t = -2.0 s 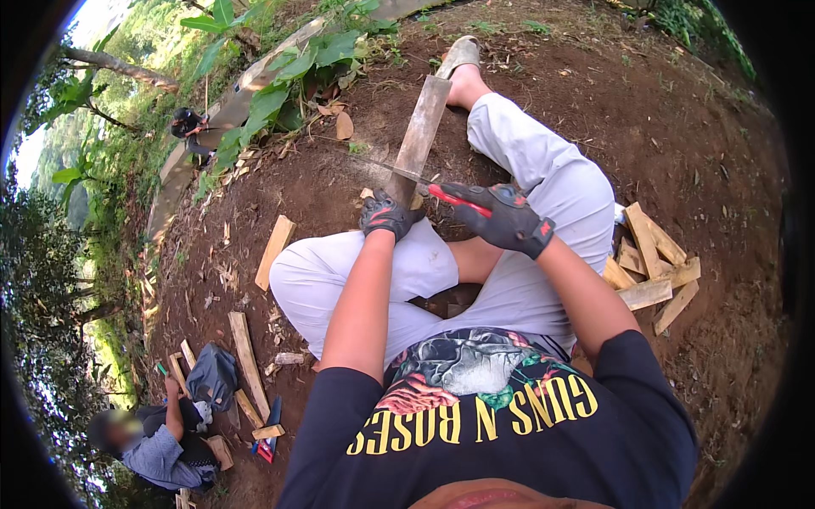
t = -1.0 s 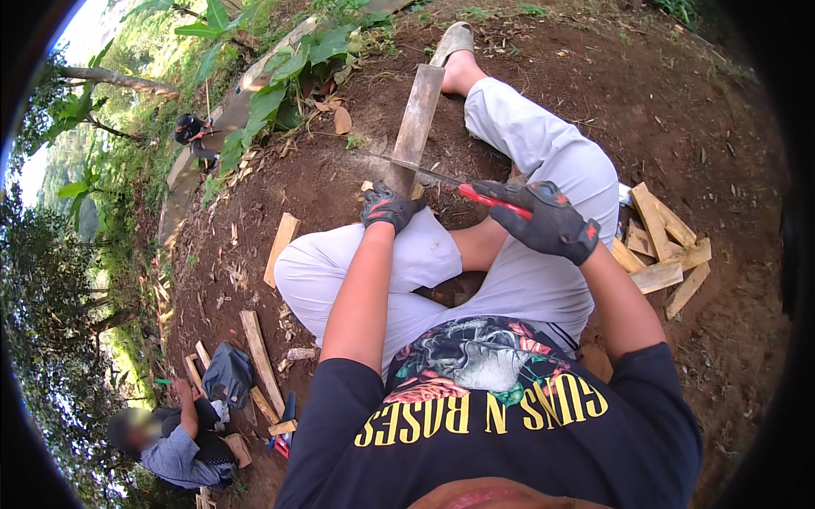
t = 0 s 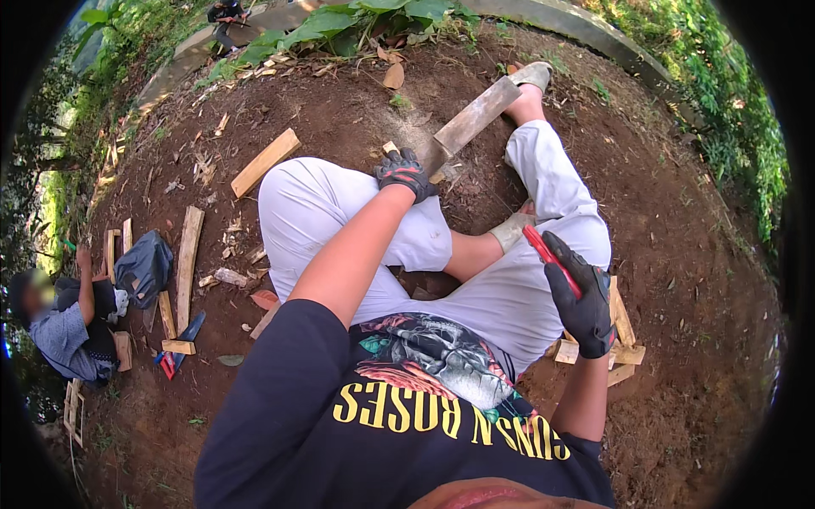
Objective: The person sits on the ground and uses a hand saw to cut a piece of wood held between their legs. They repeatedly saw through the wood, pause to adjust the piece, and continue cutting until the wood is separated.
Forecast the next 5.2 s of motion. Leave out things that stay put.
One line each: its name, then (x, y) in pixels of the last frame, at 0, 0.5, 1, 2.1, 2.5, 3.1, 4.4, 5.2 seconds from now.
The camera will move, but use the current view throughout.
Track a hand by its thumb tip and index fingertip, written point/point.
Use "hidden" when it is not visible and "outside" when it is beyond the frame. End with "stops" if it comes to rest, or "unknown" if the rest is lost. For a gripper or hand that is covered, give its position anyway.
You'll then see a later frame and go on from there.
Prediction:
red-handled hand saw: (520, 223) (413, 119) (506, 215) (455, 157) (426, 126) (450, 152) (456, 158) (409, 112)
right hand: (550, 268)/(548, 238) (431, 143)/(430, 124) (538, 257)/(537, 226) (475, 195)/(473, 170) (444, 152)/(442, 131) (475, 186)/(474, 162) (479, 193)/(478, 169) (432, 141)/(433, 122)

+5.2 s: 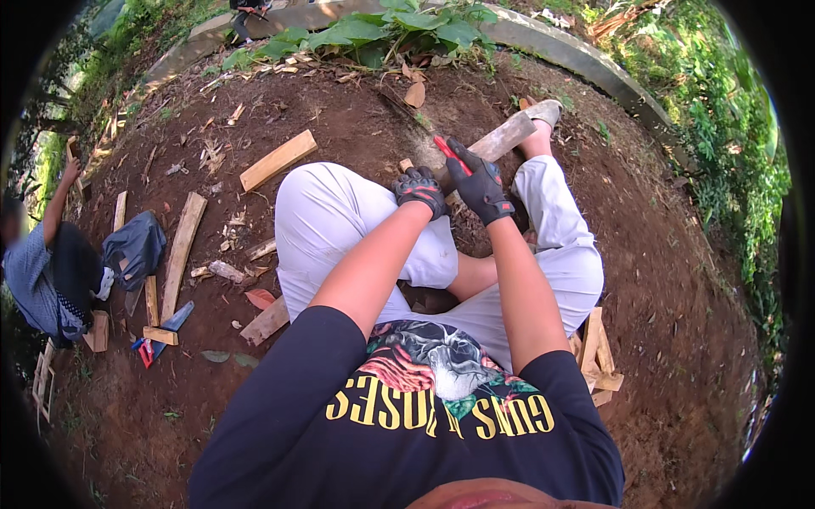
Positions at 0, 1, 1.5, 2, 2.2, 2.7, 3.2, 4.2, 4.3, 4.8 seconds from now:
red-handled hand saw: (432, 134) (454, 158) (492, 211) (470, 177) (519, 244) (439, 140) (513, 247) (487, 207) (465, 176) (500, 220)
right hand: (451, 164)/(452, 146) (473, 189)/(474, 168) (513, 249)/(512, 224) (489, 212)/(490, 189) (541, 289)/(542, 259) (452, 166)/(454, 147) (535, 291)/(537, 264) (508, 241)/(509, 220) (484, 206)/(483, 188) (519, 258)/(521, 236)

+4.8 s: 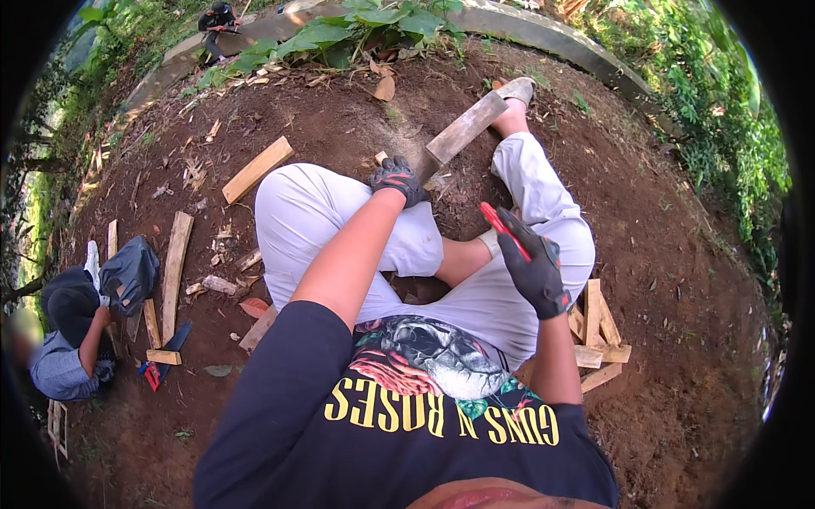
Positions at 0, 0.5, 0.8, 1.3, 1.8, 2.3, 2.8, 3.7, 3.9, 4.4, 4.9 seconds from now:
red-handled hand saw: (479, 201) (415, 137) (435, 154) (446, 170) (475, 193) (444, 157) (446, 167) (425, 146) stops
right hand: (503, 238)/(502, 215) (436, 163)/(435, 146) (455, 184)/(454, 163) (469, 198)/(467, 180) (502, 222)/(497, 198) (468, 180)/(463, 163) (470, 195)/(467, 174) (447, 171)/(444, 151) (447, 173)/(445, 151) stops

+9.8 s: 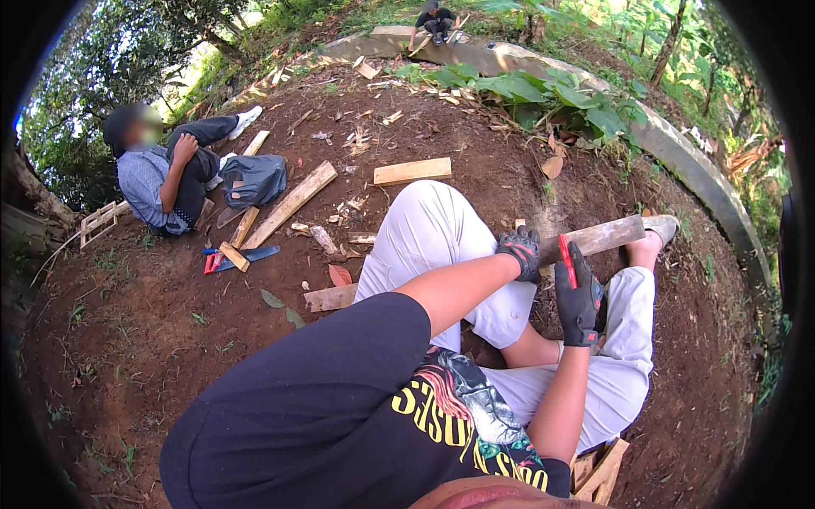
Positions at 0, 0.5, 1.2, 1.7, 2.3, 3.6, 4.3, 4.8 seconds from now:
red-handled hand saw: (562, 232) (561, 232) (559, 233) (579, 297) (564, 250) (577, 282) (561, 234) (581, 332)
right hand: (560, 267)/(571, 246) (560, 267)/(573, 245) (558, 268)/(570, 246) (572, 351)/(596, 316) (558, 283)/(570, 260) (578, 327)/(591, 301) (558, 270)/(569, 248) (573, 384)/(593, 356)

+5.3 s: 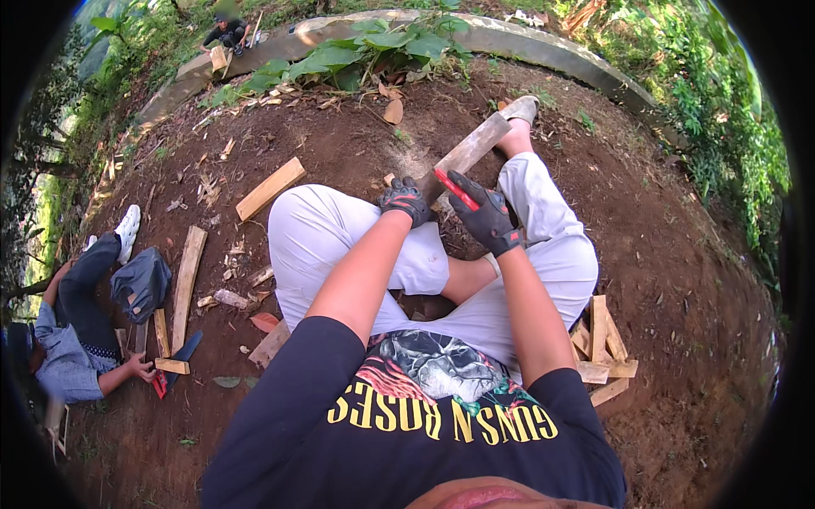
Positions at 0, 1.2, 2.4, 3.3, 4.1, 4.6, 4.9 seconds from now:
red-handled hand saw: (433, 168) (509, 251) (432, 172) (442, 184) (482, 224) (449, 187) (498, 240)
left hand: (436, 212)/(405, 177) (433, 221)/(403, 185) (433, 225)/(404, 185) (426, 228)/(400, 182) (413, 224)/(387, 185) (419, 218)/(390, 175) (423, 223)/(393, 184)
right hand: (453, 201)/(452, 175) (534, 300)/(533, 264) (452, 207)/(448, 180) (458, 222)/(453, 189) (497, 270)/(495, 245) (463, 228)/(455, 197) (511, 292)/(514, 261)

